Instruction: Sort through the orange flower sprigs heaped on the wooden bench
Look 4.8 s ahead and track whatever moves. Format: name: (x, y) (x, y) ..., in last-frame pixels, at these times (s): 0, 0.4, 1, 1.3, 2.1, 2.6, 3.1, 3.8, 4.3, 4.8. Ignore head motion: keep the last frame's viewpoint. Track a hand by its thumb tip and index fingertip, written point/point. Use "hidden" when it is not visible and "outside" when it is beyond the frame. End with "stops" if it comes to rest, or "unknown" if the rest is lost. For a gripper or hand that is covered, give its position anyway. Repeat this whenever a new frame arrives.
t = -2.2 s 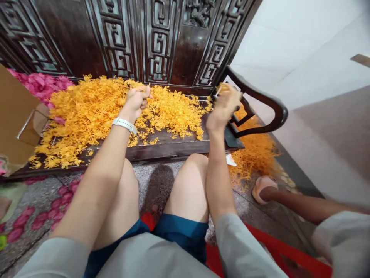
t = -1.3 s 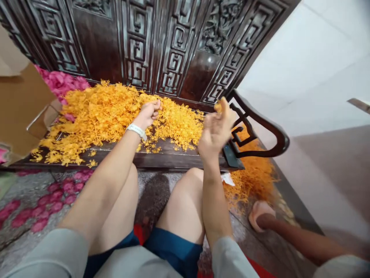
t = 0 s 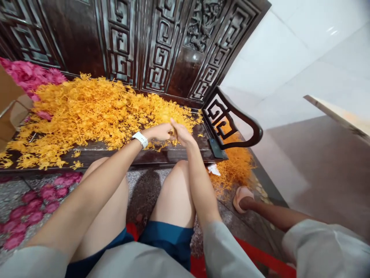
orange flower sprig: (172, 136) (179, 133) (169, 93) (162, 114) (176, 125) (157, 103) (169, 112) (174, 108) (180, 117) (156, 96)
left hand: (177, 140)/(174, 138) (182, 133)/(174, 139) (166, 110)/(163, 122) (159, 119)/(156, 122) (171, 123)/(172, 123) (156, 108)/(155, 110) (168, 116)/(165, 117) (171, 115)/(168, 120) (184, 116)/(180, 122) (162, 114)/(160, 110)

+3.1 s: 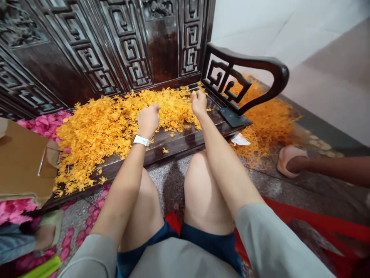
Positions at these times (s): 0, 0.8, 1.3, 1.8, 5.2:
orange flower sprig: (158, 104) (161, 98) (171, 104) (140, 94) (166, 113)
left hand: (158, 108)/(158, 111) (161, 106)/(162, 112) (174, 100)/(173, 109) (154, 109)/(151, 106) (171, 116)/(163, 113)
right hand: (190, 93)/(188, 99) (201, 112)/(204, 113) (176, 100)/(182, 103) (205, 114)/(212, 110) unknown

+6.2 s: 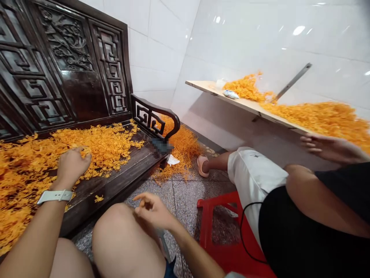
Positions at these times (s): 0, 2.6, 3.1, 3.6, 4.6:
left hand: (91, 152)/(82, 151) (94, 148)/(77, 148) (97, 151)/(83, 147) (96, 153)/(84, 149) (100, 153)/(86, 149)
right hand: (134, 210)/(133, 201) (163, 248)/(165, 250) unknown

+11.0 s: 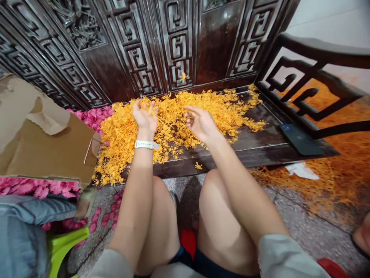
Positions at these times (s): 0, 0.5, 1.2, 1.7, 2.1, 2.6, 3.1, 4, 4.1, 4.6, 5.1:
orange flower sprig: (146, 105) (168, 87) (128, 96) (139, 88) (148, 85) (172, 92) (169, 123) (191, 94) (192, 95) (195, 163) hidden
left hand: (138, 100)/(143, 97) (175, 101)/(174, 92) (140, 95)/(147, 99) (156, 95)/(161, 100) (150, 101)/(155, 102) (157, 112)/(166, 107) (164, 115)/(178, 111) (192, 106)/(197, 97) (194, 109)/(201, 100) (157, 112)/(161, 117) (169, 124)/(169, 124)
right hand: (188, 100)/(183, 105) (168, 119)/(175, 129) (178, 107)/(178, 110) (171, 110)/(172, 114) (145, 183)/(156, 186) (192, 94)/(186, 105) (169, 141)/(180, 150) (184, 118)/(184, 119) (185, 118)/(186, 121) (193, 135)/(197, 137) (219, 107)/(220, 107)

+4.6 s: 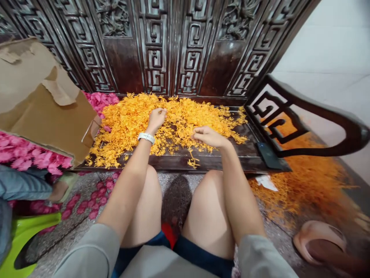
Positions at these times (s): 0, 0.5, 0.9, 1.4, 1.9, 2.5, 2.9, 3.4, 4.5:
orange flower sprig: hidden hidden (173, 122) (179, 117) (180, 95) (152, 98) (176, 106) (184, 116) (167, 104)
left hand: (166, 109)/(168, 114) (172, 122)/(172, 123) (173, 120)/(169, 107) (180, 114)/(182, 116) (184, 102)/(181, 104) (146, 92)/(151, 99) (178, 102)/(178, 105) (188, 111)/(187, 115) (172, 101)/(170, 107)
right hand: (195, 134)/(198, 136) (219, 116)/(219, 116) (187, 126)/(188, 125) (178, 122)/(181, 126) (184, 114)/(184, 117) (201, 138)/(184, 144) (195, 109)/(185, 115) (181, 116)/(185, 122) (214, 107)/(200, 115)

